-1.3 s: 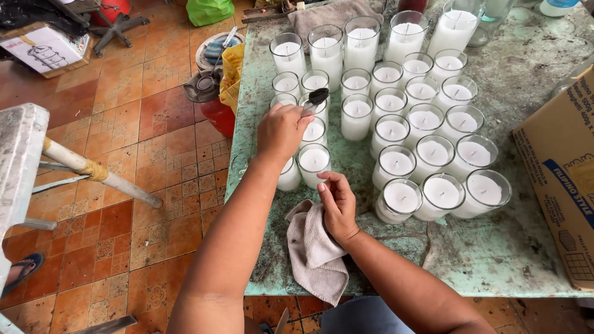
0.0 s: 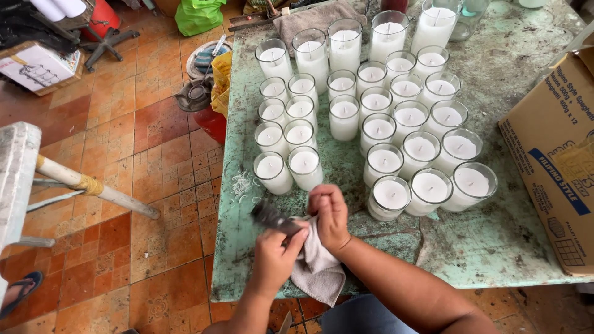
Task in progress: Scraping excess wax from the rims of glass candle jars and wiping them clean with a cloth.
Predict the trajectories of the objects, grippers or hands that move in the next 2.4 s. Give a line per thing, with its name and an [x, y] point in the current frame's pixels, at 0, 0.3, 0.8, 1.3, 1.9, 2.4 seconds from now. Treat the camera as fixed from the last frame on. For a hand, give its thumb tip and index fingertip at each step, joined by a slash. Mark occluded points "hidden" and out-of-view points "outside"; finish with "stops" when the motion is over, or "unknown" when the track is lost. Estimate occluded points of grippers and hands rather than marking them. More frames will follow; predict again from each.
black-handled knife: [278, 221] [204, 266] [255, 253] [241, 272] [307, 229] hidden
crumpled pinkish-gray cloth: [317, 264] [317, 264] [317, 264] [317, 264] [317, 264] [285, 287]
white candle in glass jar: [343, 118] [343, 118] [343, 118] [341, 127] [400, 208] [318, 266]
left hand: [297, 227]/[300, 226] [250, 254]/[249, 245] [282, 260]/[288, 255] [264, 258]/[273, 257] [308, 252]/[303, 247] [242, 277]/[241, 264]
right hand: [326, 195]/[315, 194] [286, 211]/[290, 202] [327, 128]/[350, 88] [324, 134]/[353, 100] [431, 234]/[407, 156] [327, 251]/[279, 249]

